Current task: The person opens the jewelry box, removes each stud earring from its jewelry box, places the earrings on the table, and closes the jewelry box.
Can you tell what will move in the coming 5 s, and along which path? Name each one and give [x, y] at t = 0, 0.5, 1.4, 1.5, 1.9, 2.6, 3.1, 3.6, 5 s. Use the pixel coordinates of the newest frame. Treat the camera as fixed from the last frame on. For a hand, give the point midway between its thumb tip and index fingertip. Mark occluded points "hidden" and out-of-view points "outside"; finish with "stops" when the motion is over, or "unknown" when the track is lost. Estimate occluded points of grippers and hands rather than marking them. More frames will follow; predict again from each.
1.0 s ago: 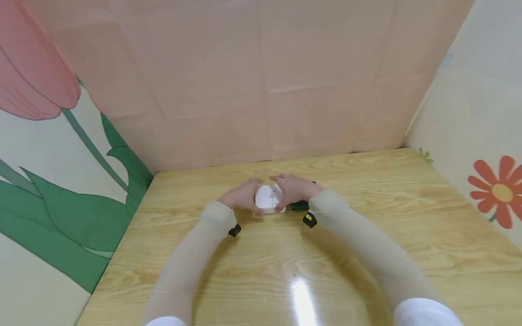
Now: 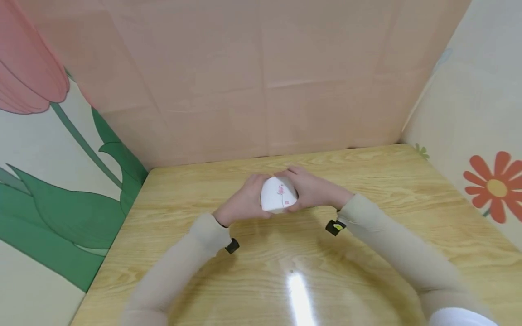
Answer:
white box lid with pink print: [277, 192] [286, 224] [285, 227] [286, 227] [286, 227] [285, 227] [284, 226] [284, 225] [342, 160]
white box base with black insert: [277, 198] [286, 229] stops
left hand: [282, 198] [291, 228] [281, 233] stops
right hand: [289, 195] [299, 226] [299, 229] [299, 229] [299, 229] [290, 230] [289, 234] [289, 234] [347, 162]

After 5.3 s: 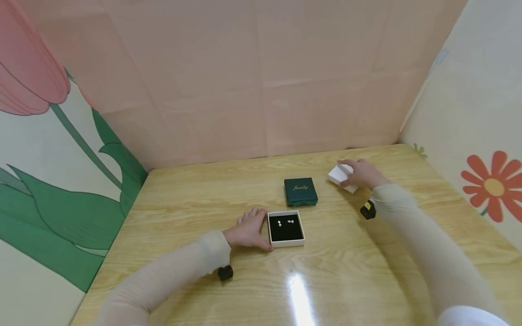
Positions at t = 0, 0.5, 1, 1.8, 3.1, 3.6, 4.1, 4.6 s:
right hand: [349, 172] [349, 176] [334, 165] [306, 198] [300, 222] stops

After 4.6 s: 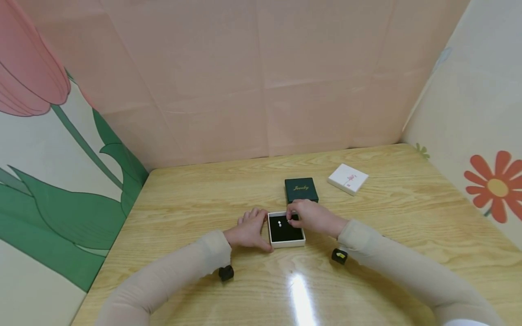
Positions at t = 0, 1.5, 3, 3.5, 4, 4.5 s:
small stud earring: [290, 220] [324, 200] [323, 211] stops
right hand: [300, 223] [334, 201] [334, 212] [329, 198] [300, 201] [289, 223]

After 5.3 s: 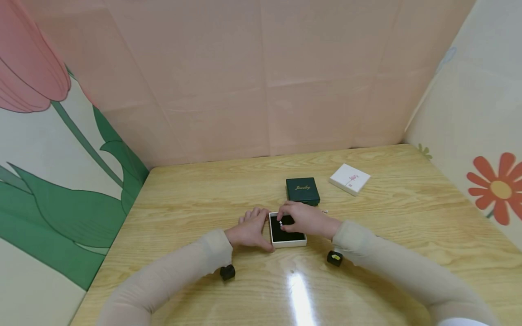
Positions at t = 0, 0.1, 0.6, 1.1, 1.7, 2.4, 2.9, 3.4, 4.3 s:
small stud earring: [281, 223] [281, 223] [281, 223] [281, 222] [282, 218] [326, 179] [331, 205] [329, 209] [330, 210]
right hand: [290, 225] [290, 225] [289, 225] [289, 224] [291, 220] [335, 181] [341, 206] [339, 210] [340, 211]

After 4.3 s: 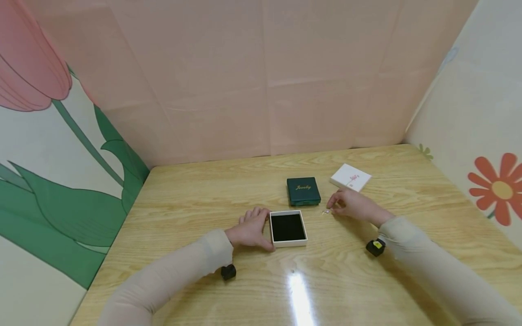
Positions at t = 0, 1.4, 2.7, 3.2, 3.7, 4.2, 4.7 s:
white box lid with pink print: [351, 177] [351, 177] [344, 178] [308, 180] [288, 216] [286, 225] [286, 226]
right hand: [340, 211] [340, 202] [351, 175] [314, 180] [292, 217] [292, 227] [292, 228]

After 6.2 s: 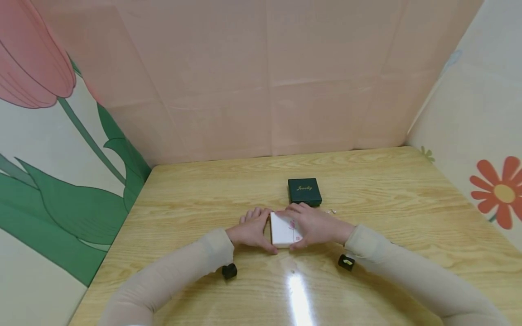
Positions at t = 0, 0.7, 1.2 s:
white box lid with pink print: [287, 228] [283, 223] [265, 168]
white box base with black insert: [287, 232] [283, 228] [266, 172]
left hand: [287, 232] [284, 227] [267, 169]
right hand: [292, 231] [290, 224] [273, 172]

